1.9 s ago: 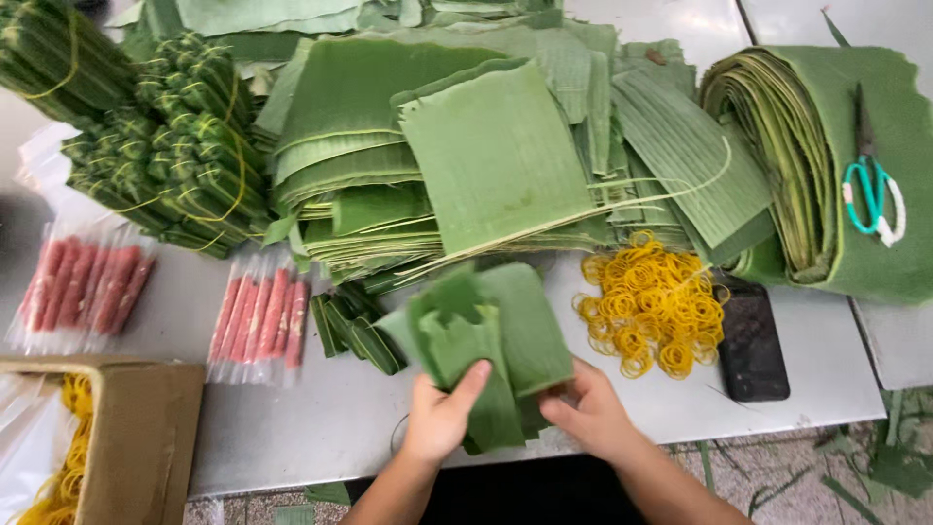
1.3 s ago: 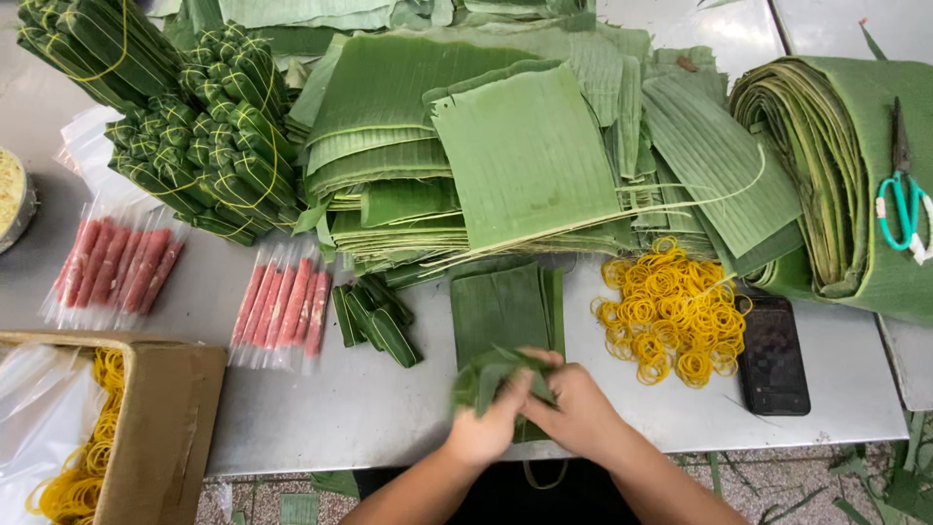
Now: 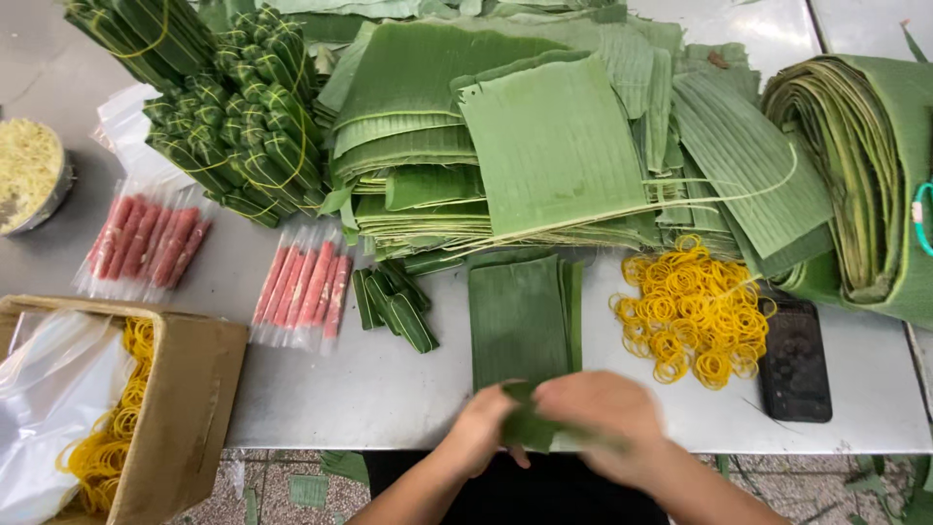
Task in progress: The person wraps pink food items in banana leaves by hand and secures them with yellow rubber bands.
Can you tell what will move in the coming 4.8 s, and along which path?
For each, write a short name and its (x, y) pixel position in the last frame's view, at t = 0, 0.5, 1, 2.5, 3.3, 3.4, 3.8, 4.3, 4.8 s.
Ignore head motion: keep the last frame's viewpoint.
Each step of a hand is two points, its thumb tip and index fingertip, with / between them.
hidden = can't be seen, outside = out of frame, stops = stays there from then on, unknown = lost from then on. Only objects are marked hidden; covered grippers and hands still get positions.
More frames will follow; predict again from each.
torn banana leaf pieces: (534, 420) (547, 458) (519, 331) (517, 333) (517, 333) (517, 333) (524, 349) (524, 327) (523, 348)
pink sausage in plastic sleeve: hidden hidden hidden (451, 357) (513, 358) (515, 356) (517, 367) (517, 342) (518, 339)
left hand: (519, 396)/(542, 402) (549, 446)/(552, 439) (442, 275)/(440, 269) (450, 367)/(444, 354) (486, 350)/(474, 353) (489, 347)/(480, 346) (496, 398)/(503, 356) (496, 350)/(484, 333) (510, 373)/(505, 346)
right hand: (563, 415)/(546, 390) (538, 419)/(559, 411) (526, 372)/(506, 345) (510, 387)/(506, 353) (541, 358)/(561, 367) (537, 354)/(561, 361) (543, 374)/(530, 354) (544, 337)/(547, 325) (531, 375)/(535, 334)

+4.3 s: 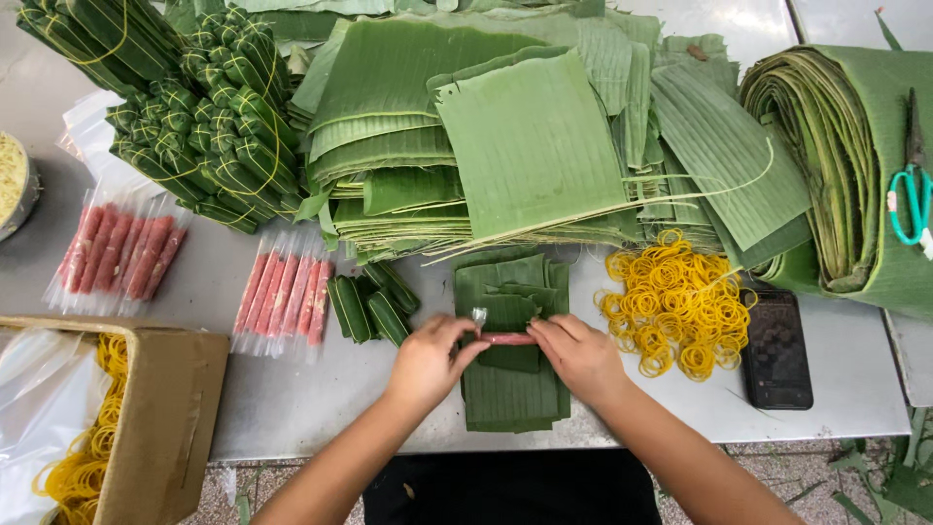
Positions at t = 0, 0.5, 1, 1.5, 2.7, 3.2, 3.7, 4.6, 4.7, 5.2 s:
torn banana leaf pieces: (512, 324) (511, 345) (515, 332) (519, 323) (506, 366) hidden hidden hidden hidden hidden
dark banana leaf wrapper: (510, 394) (510, 394) (510, 394) (510, 394) (499, 348) (510, 349) (503, 336) (490, 319) (485, 328) (492, 374)
left hand: (485, 347)/(472, 331) (500, 371)/(493, 343) (510, 338)/(504, 329) (506, 336)/(505, 319) (488, 402)/(501, 387) (510, 365)/(505, 347) (504, 344)/(499, 320) (494, 324)/(486, 291) (496, 335)/(477, 296) (510, 352)/(503, 333)
right hand: (533, 333)/(535, 321) (521, 371)/(523, 329) (524, 355)/(521, 334) (526, 334)/(525, 313) (530, 417)/(518, 359) (527, 376)/(522, 346) (519, 356)/(512, 326) (514, 321)/(507, 281) (520, 339)/(519, 283) (518, 399)/(512, 345)

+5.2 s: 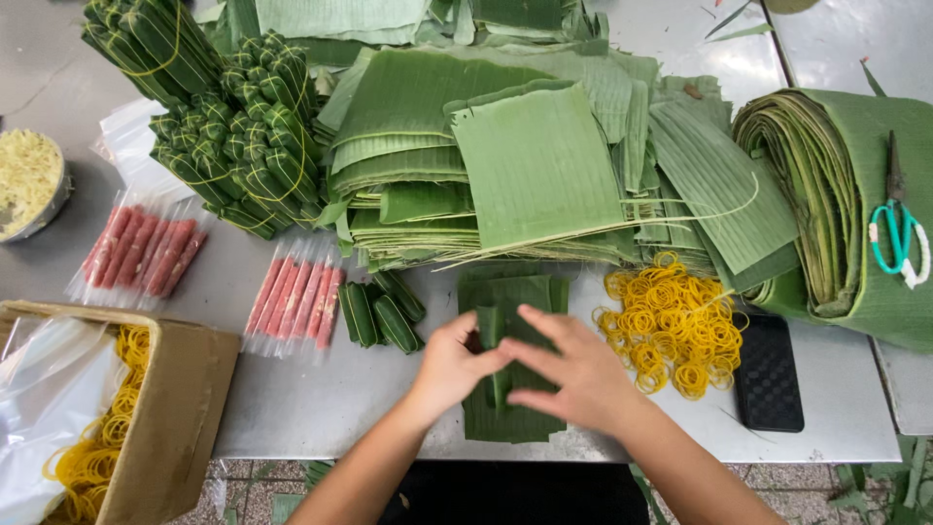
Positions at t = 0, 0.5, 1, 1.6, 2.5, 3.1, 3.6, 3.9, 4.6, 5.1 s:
dark banana leaf wrapper: (494, 357) (520, 367) (529, 402) (469, 307) (543, 400) (552, 415) (535, 401) (522, 382) (504, 347) (483, 371)
yellow rubber band: hidden hidden hidden hidden hidden hidden hidden (609, 345) (501, 374) (493, 379)
left hand: (509, 351)/(502, 334) (509, 414)/(508, 322) (494, 390)/(535, 383) (442, 329)/(460, 309) (536, 450)/(537, 355) (539, 455)/(546, 366) (539, 455)/(529, 351) (533, 438)/(524, 333) (506, 408)/(490, 301) (513, 403)/(448, 330)
right hand: (516, 393)/(512, 340) (522, 409)/(511, 350) (509, 402)/(505, 385) (489, 339)/(484, 329) (579, 389)/(564, 356) (556, 377)/(547, 370) (673, 252)/(677, 246) (618, 339)/(614, 325) (525, 414)/(537, 415) (579, 374)/(540, 346)

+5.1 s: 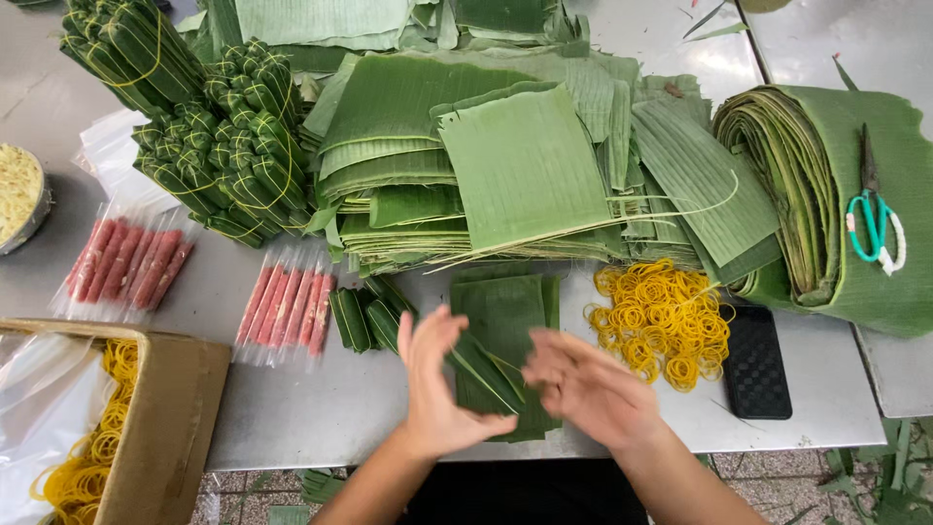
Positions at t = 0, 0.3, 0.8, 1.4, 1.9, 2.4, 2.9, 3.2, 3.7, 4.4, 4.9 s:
dark banana leaf wrapper: (484, 372) (507, 391) (508, 425) (370, 331) stops
yellow rubber band: (496, 379) (504, 394) (511, 422) hidden hidden hidden hidden hidden hidden hidden hidden
large light green banana leaf: (523, 166) (523, 166) (523, 166) (538, 191) (478, 297) (336, 266) (509, 332) (493, 348) (489, 336) (252, 371) (418, 323)
rectangular banana leaf strip: hidden hidden hidden hidden hidden hidden hidden hidden hidden (621, 299) (634, 142)
thin pale leaf rib strip: (611, 222) (611, 222) (611, 222) (611, 249) hidden hidden hidden hidden hidden hidden hidden
left hand: (515, 402)/(452, 331) (532, 426)/(489, 333) (506, 491)/(530, 372) (402, 356)/(357, 299) (440, 289)/(449, 284) (353, 314)/(330, 271) (485, 360)/(488, 337) (474, 340)/(488, 334) (482, 334)/(498, 328) (292, 334)/(331, 339) (394, 338)/(408, 332)
right hand: (579, 373)/(541, 346) (537, 409)/(505, 368) (541, 389)/(517, 390) (627, 249)/(620, 228) (582, 373)/(585, 364) (676, 506)/(670, 489) (590, 336)/(582, 320) (556, 386)/(543, 376) (584, 343)/(569, 330) (627, 323)/(620, 308) (638, 177)/(654, 131)

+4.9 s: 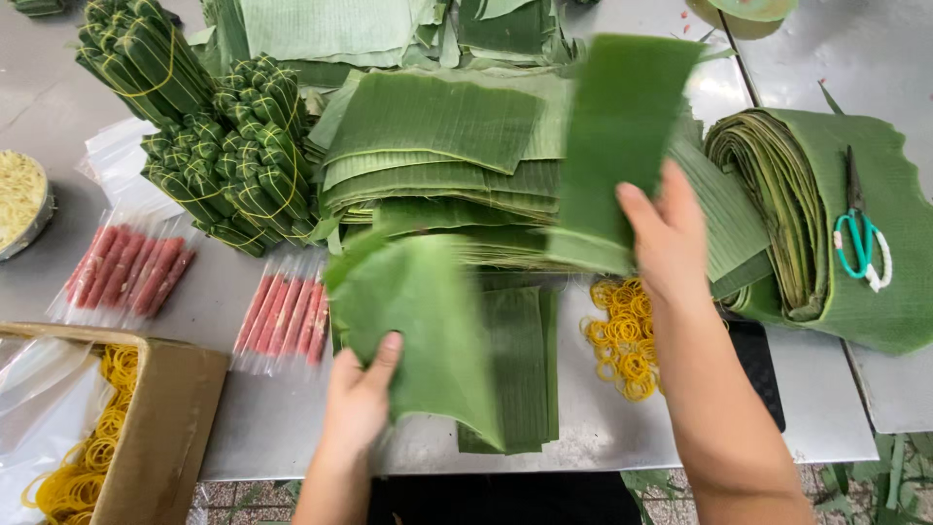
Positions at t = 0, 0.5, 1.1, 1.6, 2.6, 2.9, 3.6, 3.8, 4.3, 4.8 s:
large light green banana leaf: (415, 328) (482, 337) (498, 418) (499, 345) (498, 338) (567, 403) (515, 438) (518, 418) (558, 332) (496, 339)
rectangular banana leaf strip: (620, 153) (545, 161) stops
left hand: (392, 342)/(405, 337) (458, 356)/(462, 339) (464, 399)/(482, 364) (457, 360)/(468, 355) (520, 403)/(521, 360) (548, 443)/(567, 406) (522, 429)/(495, 431) (500, 427)/(477, 432) (390, 466)/(379, 474) (249, 427)/(245, 419)
right hand: (624, 186)/(638, 143) (517, 385)/(512, 348) (580, 389)/(571, 375) (682, 396)/(709, 316) (534, 369)/(544, 317) (568, 351)/(560, 332) (520, 404)/(536, 398) (523, 405)/(511, 400) (592, 327)/(587, 319) (501, 411)/(479, 385)

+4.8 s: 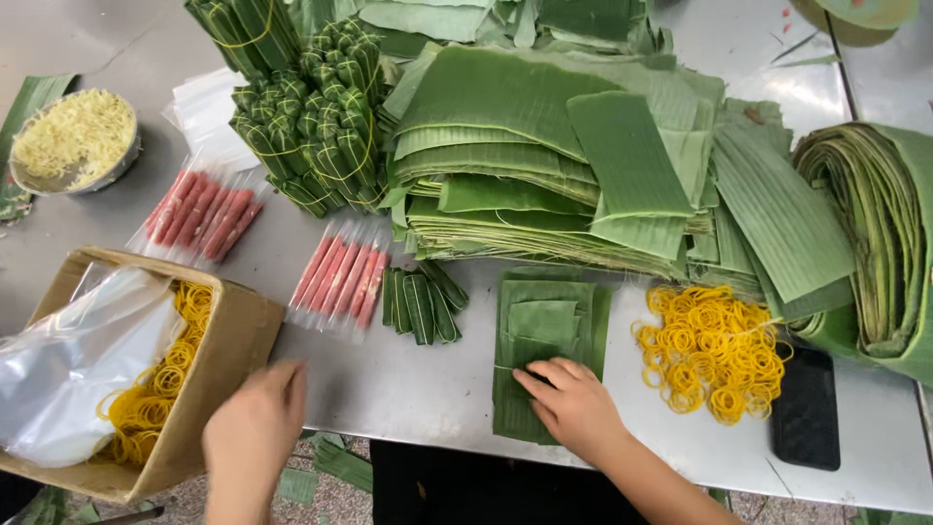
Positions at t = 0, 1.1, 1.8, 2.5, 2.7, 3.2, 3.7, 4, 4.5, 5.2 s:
large light green banana leaf: (542, 332) (543, 330) (543, 330) (546, 329) (545, 342) (540, 342) (541, 370) (539, 369) hidden hidden
pink sausage in plastic sleeve: hidden (526, 356) (545, 369) hidden hidden hidden hidden hidden hidden hidden
dark banana leaf wrapper: (522, 401) (522, 401) (522, 401) (522, 401) (522, 401) (522, 401) (548, 350) (547, 350) (548, 354) (555, 335)
left hand: (297, 378)/(294, 370) (493, 348)/(510, 352) (524, 364)/(511, 364) (535, 374)/(541, 354) (540, 363)/(540, 343) (508, 434)/(528, 408) (513, 428)/(529, 412) (503, 417)/(519, 410) (538, 360)/(532, 345) (544, 346)/(541, 335)
right hand: (537, 405)/(519, 375) (568, 370)/(558, 381) (573, 378)/(583, 376) (560, 375)/(556, 346) (561, 366)/(559, 343) (558, 367)/(553, 341) (564, 437)/(551, 364) (573, 437)/(553, 361) (558, 365)/(570, 354) (559, 363)/(559, 338)

